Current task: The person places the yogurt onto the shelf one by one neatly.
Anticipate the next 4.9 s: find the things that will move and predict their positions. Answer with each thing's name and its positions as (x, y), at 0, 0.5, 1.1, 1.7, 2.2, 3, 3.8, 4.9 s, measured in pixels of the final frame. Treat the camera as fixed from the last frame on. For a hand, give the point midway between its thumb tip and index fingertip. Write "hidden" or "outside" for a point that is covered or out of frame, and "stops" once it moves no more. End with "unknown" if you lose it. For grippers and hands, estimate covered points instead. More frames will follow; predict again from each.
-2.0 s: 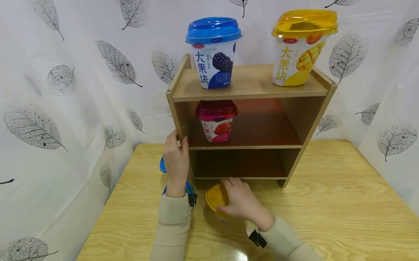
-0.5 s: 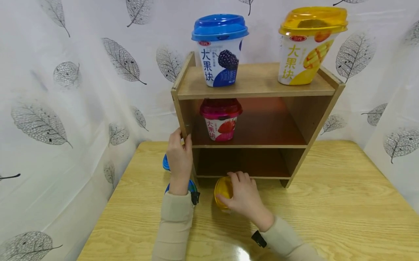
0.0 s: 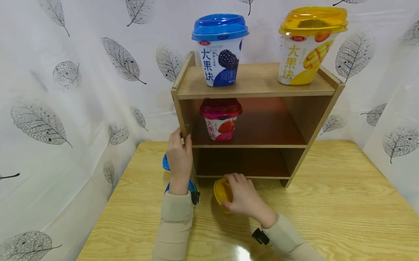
yellow-lidded mango yogurt cup: (223, 194) (224, 194) (225, 194) (227, 194) (227, 194) (227, 193) (226, 192) (267, 164)
right hand: (222, 190) (225, 190) (227, 191) (236, 195) (235, 200) (232, 199) (231, 198) (271, 173)

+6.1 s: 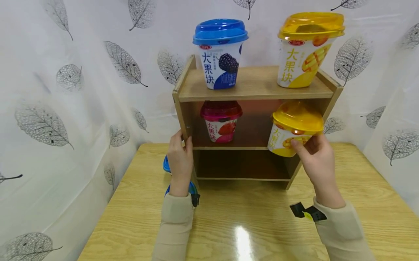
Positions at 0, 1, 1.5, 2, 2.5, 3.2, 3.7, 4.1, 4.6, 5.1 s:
yellow-lidded mango yogurt cup: (293, 129) (291, 125) (291, 124) (290, 121) stops
left hand: (187, 133) (187, 134) (187, 134) (187, 134) (187, 134) (187, 134) (187, 134) (188, 134) (187, 136) (186, 148)
right hand: (296, 132) (298, 142) (288, 136) (290, 132) (287, 134) (275, 134) (298, 133) (313, 128) (308, 133) (308, 133)

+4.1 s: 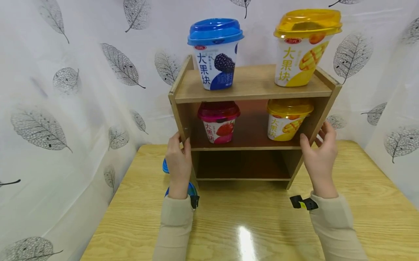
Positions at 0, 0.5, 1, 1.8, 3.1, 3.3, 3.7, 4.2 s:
blue-lidded blackberry yogurt cup: (191, 191) (191, 191) (191, 191) (191, 191) (184, 201) stops
left hand: (185, 135) (185, 137) (184, 149) (180, 178) (185, 190) (186, 191) (187, 189) (180, 184)

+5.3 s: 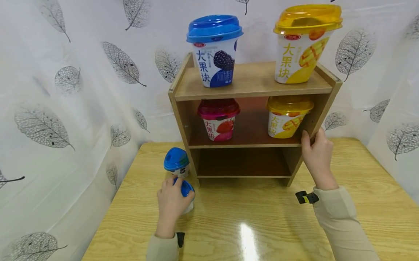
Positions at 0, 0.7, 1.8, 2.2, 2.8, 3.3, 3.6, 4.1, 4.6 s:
left hand: (187, 185) (182, 183) (188, 186) (184, 186) (177, 191) (176, 194) (178, 198) (181, 198) (183, 197)

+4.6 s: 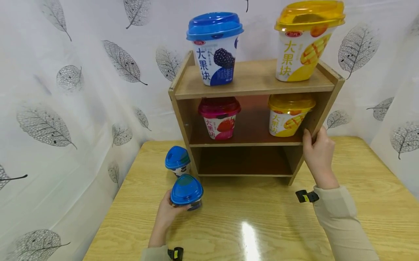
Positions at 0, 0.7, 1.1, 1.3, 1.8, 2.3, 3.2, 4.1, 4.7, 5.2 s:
blue-lidded blackberry yogurt cup: (187, 193) (195, 189) (205, 178) (211, 172) (217, 162) (218, 161) stops
left hand: (184, 195) (193, 192) (202, 182) (208, 176) (212, 166) (215, 163) (215, 160) (196, 173) (177, 150) (178, 155)

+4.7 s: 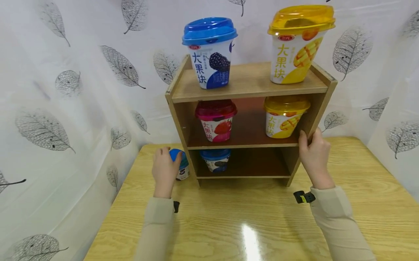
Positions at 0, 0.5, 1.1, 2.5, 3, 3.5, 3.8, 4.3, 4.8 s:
blue-lidded blackberry yogurt cup: (178, 164) (178, 164) (178, 168) (175, 173) (176, 174) (177, 174) (178, 177) stops
left hand: (175, 152) (177, 157) (181, 159) (173, 165) (178, 164) (175, 165) (179, 166) (178, 165) (177, 168)

